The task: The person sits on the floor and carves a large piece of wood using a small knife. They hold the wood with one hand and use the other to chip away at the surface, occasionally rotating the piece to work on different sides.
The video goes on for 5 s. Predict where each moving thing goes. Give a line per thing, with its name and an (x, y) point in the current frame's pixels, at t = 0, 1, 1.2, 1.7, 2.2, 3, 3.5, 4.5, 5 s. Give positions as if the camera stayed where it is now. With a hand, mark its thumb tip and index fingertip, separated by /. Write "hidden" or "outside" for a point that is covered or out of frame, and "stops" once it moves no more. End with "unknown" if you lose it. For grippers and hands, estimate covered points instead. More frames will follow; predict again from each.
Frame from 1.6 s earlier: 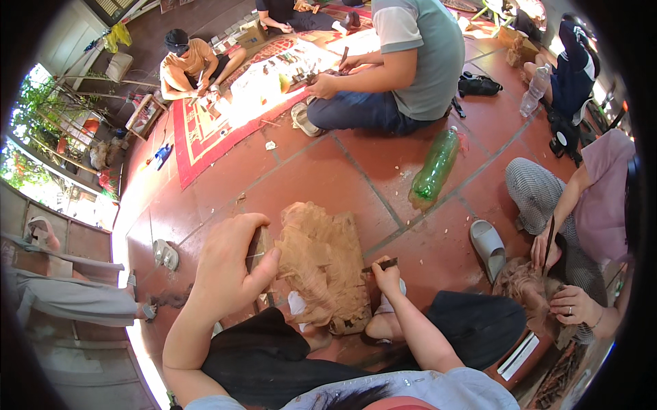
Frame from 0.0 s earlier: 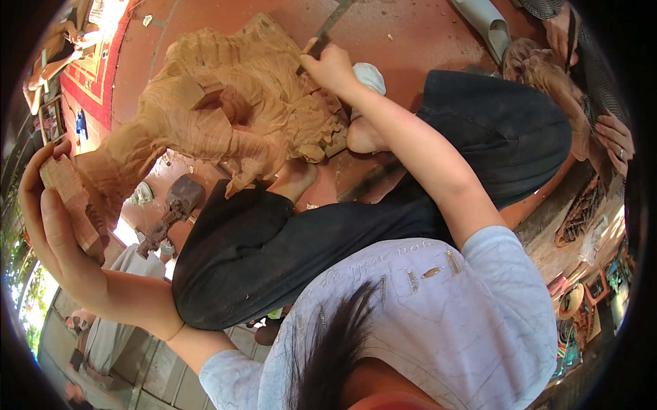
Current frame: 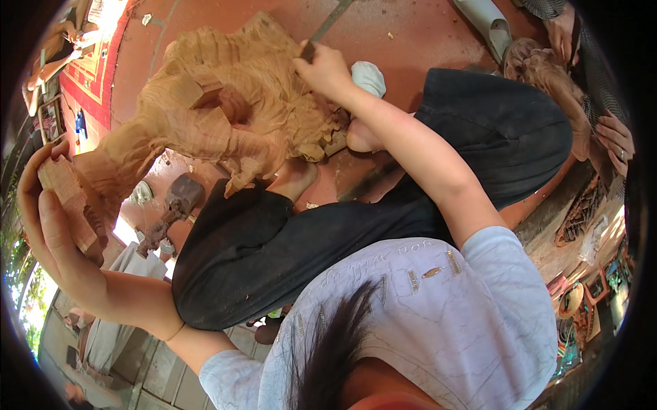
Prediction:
large carved wooden statue: (208, 116) (209, 116) (210, 115) (207, 118) (207, 115) (235, 97) (228, 92) (207, 107) (204, 108)
small dark carving knife: (307, 53) (304, 55) (317, 50) (314, 57) (328, 43) (338, 57) (320, 72) (306, 67) (315, 60)
left hand: (42, 196)/(47, 146) (38, 179)/(45, 142) (39, 184)/(44, 145) (40, 191)/(43, 146) (37, 186)/(42, 142) (75, 174)/(58, 141) (71, 171)/(55, 146) (48, 183)/(51, 147) (47, 178)/(52, 138)
right hand: (298, 57)/(301, 51) (294, 61)/(301, 49) (303, 56)/(306, 50) (302, 61)/(305, 61) (310, 51)/(311, 52) (318, 59)/(322, 62) (308, 73)/(314, 72) (298, 70)/(301, 67) (301, 65)/(306, 62)

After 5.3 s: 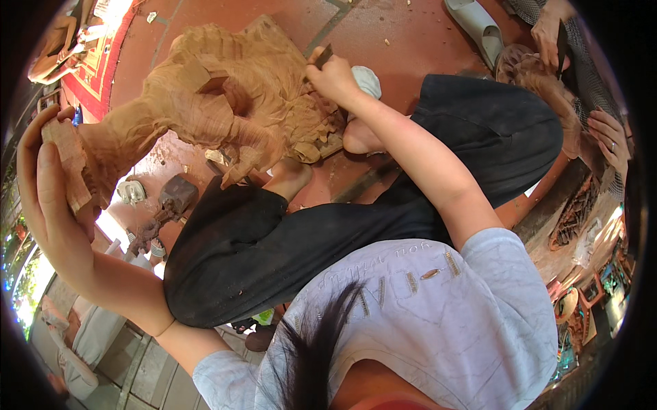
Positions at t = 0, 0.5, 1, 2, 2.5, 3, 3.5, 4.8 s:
small dark carving knife: (320, 60) (323, 46) (293, 79) (311, 85) (326, 64) (318, 89) (313, 80) (307, 86)
left hand: (49, 156)/(58, 113) (51, 159)/(47, 118) (178, 52)/(182, 57) (353, 361)/(406, 380) (113, 253)/(104, 220) (42, 170)/(56, 106) (41, 169)/(59, 109) (42, 165)/(63, 106)
right hand: (306, 68)/(309, 67) (304, 49)/(311, 64) (333, 80)/(294, 131) (305, 81)/(306, 78) (312, 69)/(313, 67) (306, 89)/(309, 83) (310, 83)/(311, 79) (307, 89)/(305, 82)

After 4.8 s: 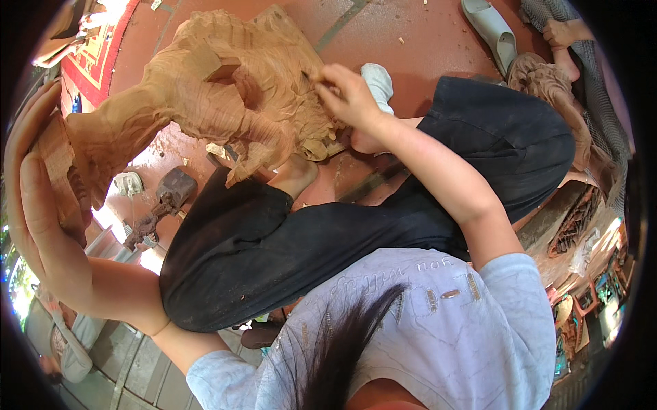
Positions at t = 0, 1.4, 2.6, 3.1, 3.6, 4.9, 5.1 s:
large carved wooden statue: (205, 94) (211, 98) (187, 106) (268, 102) (264, 97) (269, 96) (269, 94)
small dark carving knife: (320, 82) (325, 86) (303, 72) (346, 69) (343, 62) (339, 65) (335, 71)
left hand: (29, 161)/(55, 93) (30, 155)/(54, 102) (39, 205)/(40, 143) (96, 120)/(91, 95) (97, 90)/(94, 73) (97, 98)/(96, 76) (100, 91)/(98, 71)
right hand: (321, 85)/(319, 78) (322, 88)/(320, 80) (316, 85)/(310, 78) (341, 74)/(338, 71) (336, 64)/(335, 63) (336, 68)/(330, 65) (332, 75)/(328, 74)

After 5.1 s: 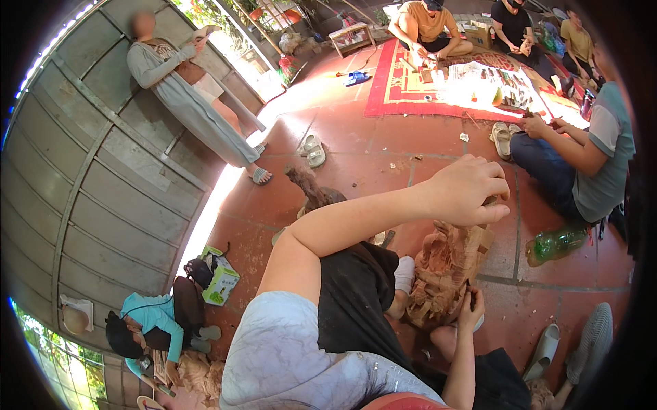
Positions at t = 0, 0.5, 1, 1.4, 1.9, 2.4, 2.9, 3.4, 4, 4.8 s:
large carved wooden statue: (450, 264) (447, 264) (445, 266) (449, 263) (445, 264) (444, 242) (442, 239) (443, 242) (447, 246) (446, 248)
small dark carving knife: (471, 293) (470, 293) (467, 298) (470, 294) (470, 289) (471, 281) (481, 276) (472, 265) (478, 267) (484, 268)
left hand: (499, 215)/(499, 201) (498, 213)/(498, 200) (499, 214)/(497, 199) (501, 215)/(498, 198) (492, 209)/(497, 193) (486, 204)/(495, 190) stops
right hand: (468, 293)/(467, 290) (469, 292)/(468, 289) (467, 295)/(466, 292) (470, 291)/(469, 288) (471, 285)/(467, 284) (471, 280)/(470, 277) (478, 275)/(475, 273) (475, 266)/(473, 264) (480, 266)/(477, 267) (482, 262)/(480, 261)

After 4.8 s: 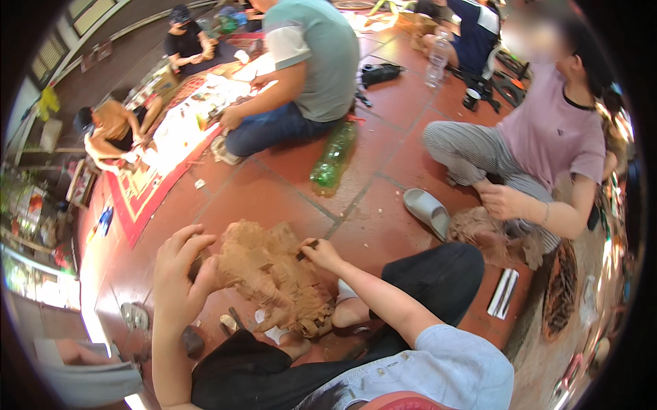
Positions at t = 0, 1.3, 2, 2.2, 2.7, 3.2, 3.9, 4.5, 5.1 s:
large carved wooden statue: (267, 275) (264, 273) (255, 274) (248, 274) (241, 279) (249, 276) (235, 280) stops
left hand: (205, 266)/(204, 245) (78, 348)/(77, 340) (202, 254)/(203, 223) (194, 255)/(194, 223) (182, 262)/(182, 227) (191, 258)/(191, 224) (183, 258)/(179, 222) (177, 255)/(177, 222) (183, 256)/(178, 219)

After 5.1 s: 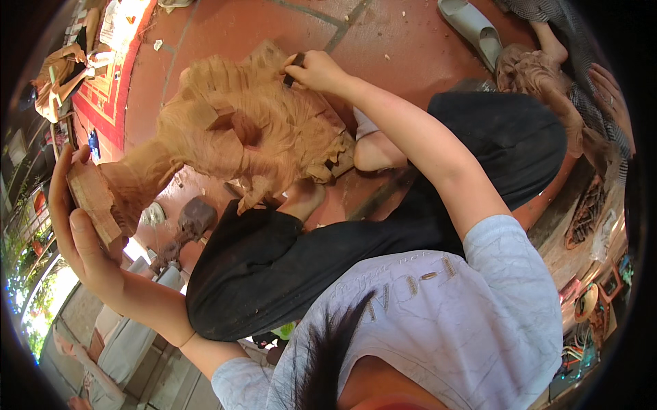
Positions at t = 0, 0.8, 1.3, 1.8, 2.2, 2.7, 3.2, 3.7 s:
small dark carving knife: (294, 69) (297, 80) (302, 77) (298, 73) (307, 69) (306, 84) (303, 88) (312, 72)
right hand: (289, 69)/(284, 71) (292, 77)/(289, 79) (295, 74)/(295, 74) (294, 71)/(286, 74) (297, 70)/(293, 70) (300, 86)/(298, 86) (297, 86)/(293, 83) (305, 72)/(297, 71)

